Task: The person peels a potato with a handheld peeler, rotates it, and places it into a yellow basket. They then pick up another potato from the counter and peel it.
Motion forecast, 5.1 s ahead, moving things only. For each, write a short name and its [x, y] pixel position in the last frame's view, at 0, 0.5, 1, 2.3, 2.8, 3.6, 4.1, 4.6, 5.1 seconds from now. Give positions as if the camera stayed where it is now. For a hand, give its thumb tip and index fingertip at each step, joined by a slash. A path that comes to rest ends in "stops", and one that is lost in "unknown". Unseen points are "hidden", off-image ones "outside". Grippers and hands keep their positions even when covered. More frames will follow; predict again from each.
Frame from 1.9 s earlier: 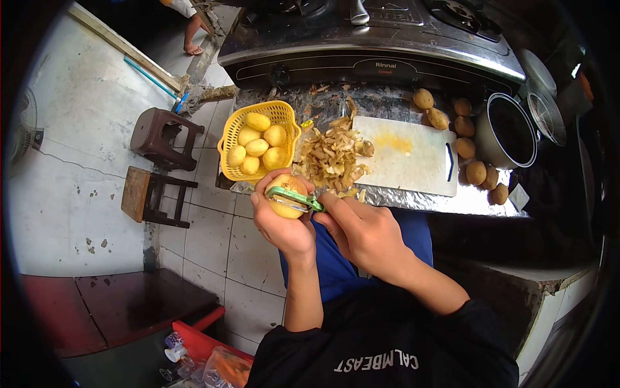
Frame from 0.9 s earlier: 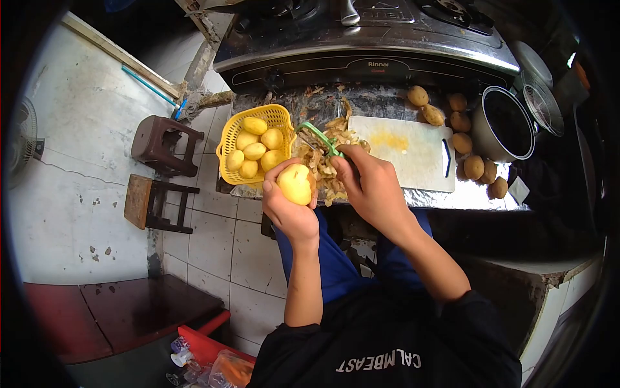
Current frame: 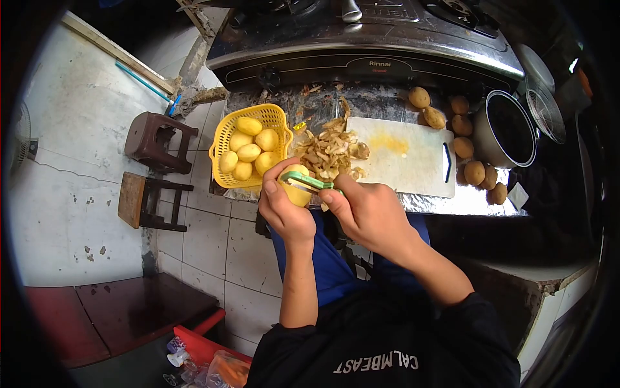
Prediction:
partly peeled potato: [295, 185] [292, 200] [299, 177] [299, 181] [297, 181] [282, 184] [278, 176] [291, 179] [309, 186]
green vegetable peeler: [327, 187] [334, 163] [340, 155] [349, 140] [328, 184] [308, 167] [337, 132] [338, 152] [346, 162]
left hand: [265, 181]/[291, 162] [259, 204]/[287, 174] [266, 169]/[295, 154] [323, 189]/[290, 159] [316, 190]/[285, 157] [289, 187]/[259, 168] [291, 180]/[259, 160] [307, 183]/[272, 159] [322, 192]/[293, 161]
right hand: [322, 196]/[343, 199] [329, 170]/[341, 186] [317, 178]/[339, 157] [328, 154]/[355, 150] [314, 191]/[343, 187] [293, 173]/[325, 179] [316, 146]/[337, 141] [312, 172]/[327, 157] [322, 172]/[324, 182]

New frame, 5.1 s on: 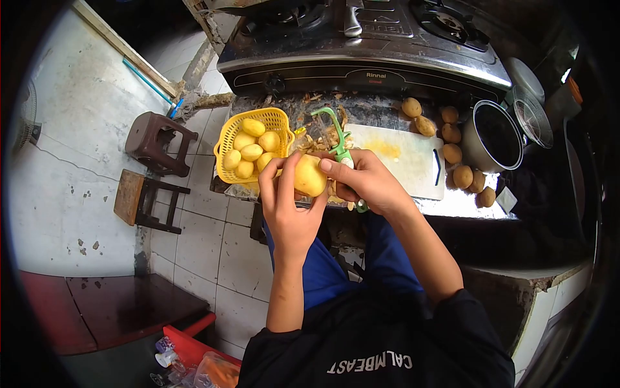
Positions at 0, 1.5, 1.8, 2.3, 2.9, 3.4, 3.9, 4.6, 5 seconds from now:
partly peeled potato: [309, 176] [306, 194] [314, 194] [333, 224] [328, 239] [314, 207] [311, 184] [305, 169] [299, 172]
green vegetable peeler: [343, 156] [348, 182] [362, 181] [360, 244] [354, 232] [331, 185] [322, 157] [327, 175] [324, 172]
left hand: [320, 183]/[297, 152] [274, 194]/[288, 152] [328, 200]/[311, 168] [356, 234]/[333, 200] [340, 238]/[326, 213] [324, 210]/[310, 186] [319, 191]/[307, 161] [321, 174]/[290, 137] [317, 173]/[279, 138]
right hand: [321, 163]/[323, 174] [310, 202]/[313, 170] [336, 186]/[328, 178] [363, 257]/[367, 238] [353, 251]/[362, 239] [334, 204]/[344, 196] [324, 169]/[332, 165] [318, 179]/[337, 175] [316, 177]/[338, 177]

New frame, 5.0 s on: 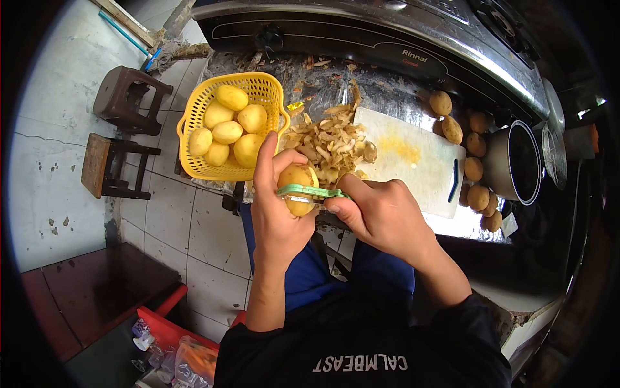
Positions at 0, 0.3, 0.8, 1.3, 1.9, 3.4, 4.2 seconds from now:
partly peeled potato: [298, 189] [302, 202] [302, 189] [295, 175] [298, 206] [270, 256] [267, 258]
green vegetable peeler: [336, 194] [333, 179] [352, 144] [351, 167] [326, 225] [324, 239] [316, 232]
left hand: [322, 187]/[272, 135] [326, 192]/[262, 142] [310, 184]/[252, 142] [318, 187]/[281, 136] [255, 205]/[296, 175] [218, 251]/[266, 218] [217, 256]/[252, 222]
right hand: [325, 206]/[353, 200] [322, 194]/[347, 189] [326, 152]/[350, 162] [327, 173]/[330, 166] [321, 241]/[346, 232] [314, 261]/[345, 259] [307, 246]/[338, 247]

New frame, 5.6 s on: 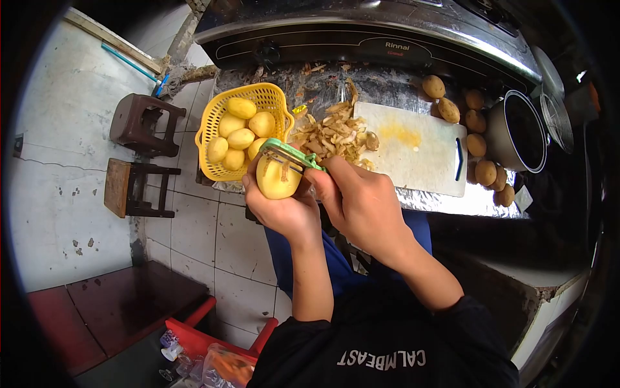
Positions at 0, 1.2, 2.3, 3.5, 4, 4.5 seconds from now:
partly peeled potato: [278, 176] [294, 182] [279, 178] [280, 181] [317, 177] [303, 199]
green vegetable peeler: [313, 163] [325, 153] [321, 163] [348, 133] [362, 160] [347, 223]
left hand: [240, 176]/[269, 145] [255, 180]/[282, 149] [237, 175]/[271, 144] [240, 176]/[277, 148] [343, 201]/[290, 142] [336, 211]/[305, 176]
right hand: [309, 177]/[333, 182] [318, 168]/[345, 175] [316, 171]/[340, 178] [322, 151]/[351, 142] [325, 193]/[332, 165] [351, 236]/[358, 214]

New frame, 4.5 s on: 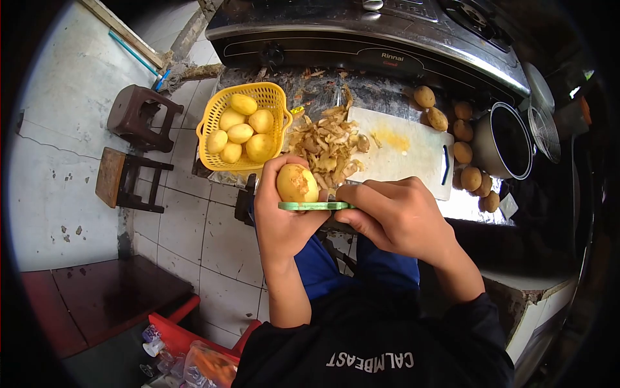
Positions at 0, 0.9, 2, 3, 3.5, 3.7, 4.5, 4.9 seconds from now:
partly peeled potato: [297, 186] [311, 169] [311, 181] [313, 178] [293, 185] [297, 191] [298, 178] [280, 165]
green vegetable peeler: [338, 206] [345, 130] [334, 147] [346, 126] [326, 185] [325, 183] [347, 134] [328, 151]
left hand: [327, 200]/[301, 165] [329, 179]/[314, 150] [329, 195]/[320, 159] [323, 189]/[318, 158] [319, 199]/[310, 167] [319, 207]/[313, 176] [314, 193]/[309, 143] [305, 180]/[290, 145]
right hand: [342, 218]/[348, 199] [335, 150]/[350, 143] [328, 161]/[352, 159] [317, 147]/[324, 143] [324, 193]/[346, 184] [322, 193]/[345, 184] [321, 148]/[350, 139] [319, 160]/[343, 159]

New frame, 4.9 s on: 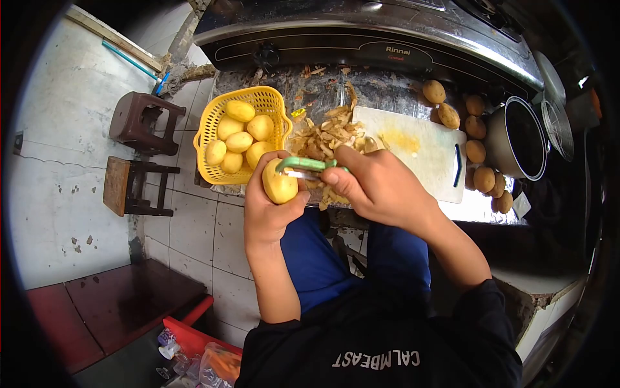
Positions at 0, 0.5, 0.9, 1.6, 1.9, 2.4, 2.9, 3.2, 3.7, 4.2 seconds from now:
partly peeled potato: [280, 181] [284, 197] [291, 194] [293, 189] [294, 196] [317, 192] [309, 179] [310, 173] [301, 176] [312, 182]
green vegetable peeler: [330, 167] [314, 195] [332, 152] [320, 200] [317, 195] [332, 151] [354, 137] [347, 149] [331, 179] [328, 160]
left hand: [307, 196]/[290, 158] [317, 219]/[302, 173] [319, 207]/[304, 171] [319, 211]/[302, 173] [315, 213]/[302, 176] [332, 208]/[324, 170] [323, 194]/[311, 159] [332, 185]/[310, 148] [323, 187]/[301, 152] [325, 186]/[302, 156]
right hand: [321, 179]/[348, 173] [302, 206]/[335, 194] [306, 169]/[346, 162] [311, 213]/[341, 193] [308, 209]/[339, 191] [318, 163]/[348, 155] [330, 154]/[340, 149] [326, 162]/[342, 158] [322, 188]/[350, 177] [315, 171]/[344, 166]

